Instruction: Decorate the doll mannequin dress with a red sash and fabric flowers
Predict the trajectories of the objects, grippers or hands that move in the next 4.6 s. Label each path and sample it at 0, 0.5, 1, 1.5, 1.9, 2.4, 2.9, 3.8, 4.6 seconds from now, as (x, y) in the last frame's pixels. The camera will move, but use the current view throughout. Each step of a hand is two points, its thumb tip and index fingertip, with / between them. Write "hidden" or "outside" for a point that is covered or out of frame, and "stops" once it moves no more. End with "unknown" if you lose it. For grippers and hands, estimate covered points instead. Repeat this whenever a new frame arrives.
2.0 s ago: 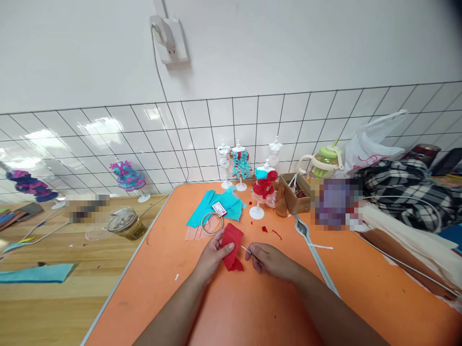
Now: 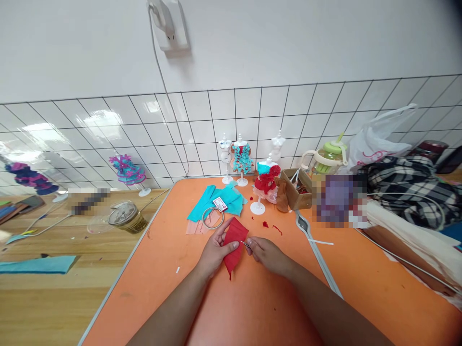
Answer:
red fabric piece: (234, 245) (238, 248) (239, 249) (240, 249) (243, 250) (240, 248) (233, 243) (233, 252) (239, 255)
left hand: (239, 242)/(231, 218) (239, 242)/(233, 218) (241, 245)/(235, 219) (241, 247)/(236, 220) (244, 248)/(239, 222) (237, 237)/(237, 239) (232, 233)/(231, 228) (236, 235)/(235, 237) (241, 240)/(240, 236)
right hand: (248, 239)/(251, 255) (249, 237)/(249, 255) (248, 239)/(250, 256) (249, 239)/(255, 257) (247, 242)/(255, 257) (250, 233)/(254, 250) (255, 232)/(252, 252) (257, 232)/(255, 251) (252, 235)/(254, 256)

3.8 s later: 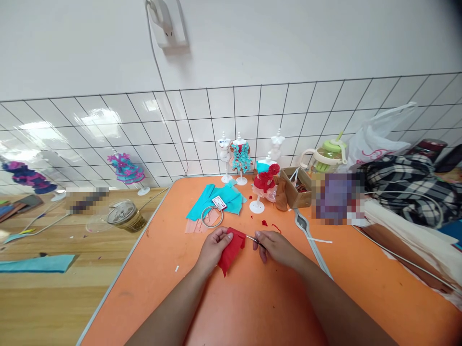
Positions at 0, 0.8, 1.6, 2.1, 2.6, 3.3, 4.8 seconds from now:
red fabric piece: (232, 251) (238, 253) (239, 252) (240, 252) (241, 253) stops
black thread snips: (256, 240) (251, 245) (247, 240) (247, 240) (247, 242) (247, 244) (250, 241)
left hand: (235, 234)/(234, 236) (239, 239)/(239, 235) (242, 240)/(240, 235) (241, 240)/(239, 235) (243, 242)/(241, 238) stops
right hand: (256, 231)/(254, 250) (251, 234)/(253, 254) stops

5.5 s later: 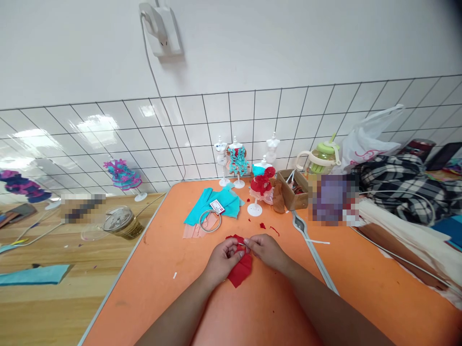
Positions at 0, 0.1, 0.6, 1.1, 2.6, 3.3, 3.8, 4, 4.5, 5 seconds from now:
red fabric piece: (240, 264) (239, 264) (238, 267) (239, 275) (230, 269) (228, 254) (248, 247) (248, 246) (248, 250) (250, 257)
black thread snips: (245, 245) (248, 241) (252, 253) (252, 254) (256, 274) (260, 263) (262, 255) stops
small red fabric rectangle: hidden hidden hidden hidden (255, 261) (249, 247) stops
left hand: (247, 251)/(245, 246) (244, 248)/(242, 241) (243, 249)/(239, 238) (247, 254)/(245, 241) (236, 246)/(232, 238) (227, 234)/(223, 225) (238, 245)/(239, 229) (235, 244)/(237, 228) (244, 262)/(253, 258) (245, 265)/(254, 264)
right hand: (245, 239)/(248, 253) (248, 235)/(249, 247) (250, 235)/(251, 256) (250, 235)/(255, 254) (251, 243)/(249, 243) (253, 235)/(247, 222) (294, 231)/(293, 231) (314, 244)/(311, 237) (325, 244)/(323, 239) (320, 233)/(315, 230)

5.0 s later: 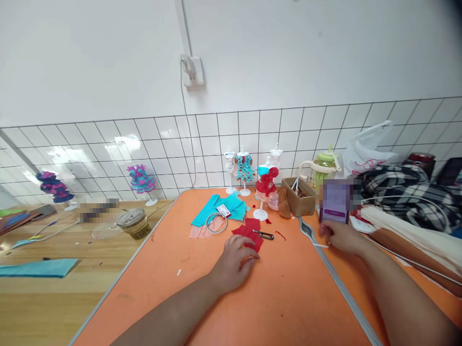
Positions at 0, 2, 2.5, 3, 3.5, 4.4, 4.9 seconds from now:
long white tape strip: (320, 245) hidden (313, 236) (317, 243) stops
short white tape piece: hidden (248, 245) (244, 236) (248, 237) (254, 236) (257, 242) (250, 234)
left hand: (250, 261)/(259, 260) (249, 247)/(255, 245) (245, 247)/(247, 229) (248, 254)/(253, 234) (252, 250)/(256, 237) (254, 247)/(258, 253) (248, 239)/(253, 245)

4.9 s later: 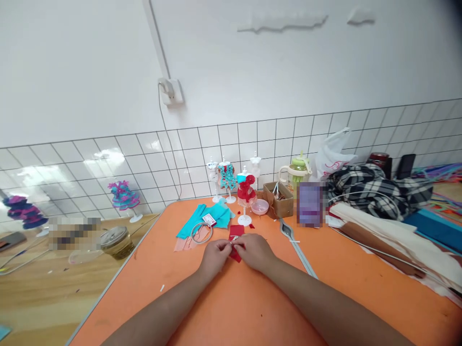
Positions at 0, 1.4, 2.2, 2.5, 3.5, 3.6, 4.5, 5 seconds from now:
left hand: (231, 246)/(237, 251) (236, 250)/(242, 254) (227, 241)/(224, 248) (230, 242)/(227, 250) (231, 246)/(231, 254) (230, 246)/(231, 253) (240, 255)/(244, 254) (239, 251)/(243, 257)
right hand: (237, 247)/(231, 250) (242, 240)/(241, 243) (259, 218)/(259, 218) (286, 191)/(286, 189) (235, 253)/(227, 244) (235, 252)/(229, 246) (258, 242)/(255, 244) (245, 250)/(239, 250)

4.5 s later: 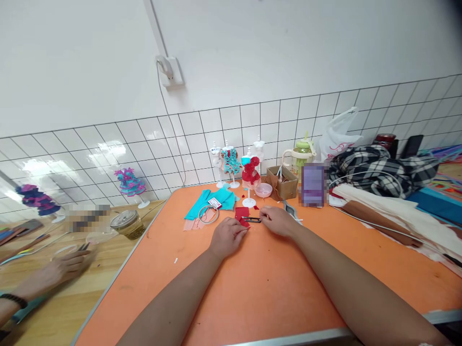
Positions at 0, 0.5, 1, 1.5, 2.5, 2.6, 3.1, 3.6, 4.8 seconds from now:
red fabric piece: (245, 224) (245, 224) (245, 224) (245, 224) hidden hidden (234, 227) (225, 232) (229, 234)
left hand: (246, 231)/(249, 231) (245, 227)/(248, 233) (243, 228)/(245, 228) (248, 235)/(251, 228) (259, 241)/(260, 222) (259, 242)/(259, 223) (238, 237)/(241, 234) (231, 239)/(231, 229) (224, 225)/(224, 231)
right hand: (262, 219)/(259, 222) (249, 226)/(244, 227) (255, 224)/(255, 227) (265, 220)/(256, 210) (268, 218)/(259, 216) (266, 220)/(258, 219) (263, 219)/(256, 217) (266, 220)/(254, 216) (246, 248)/(244, 251)

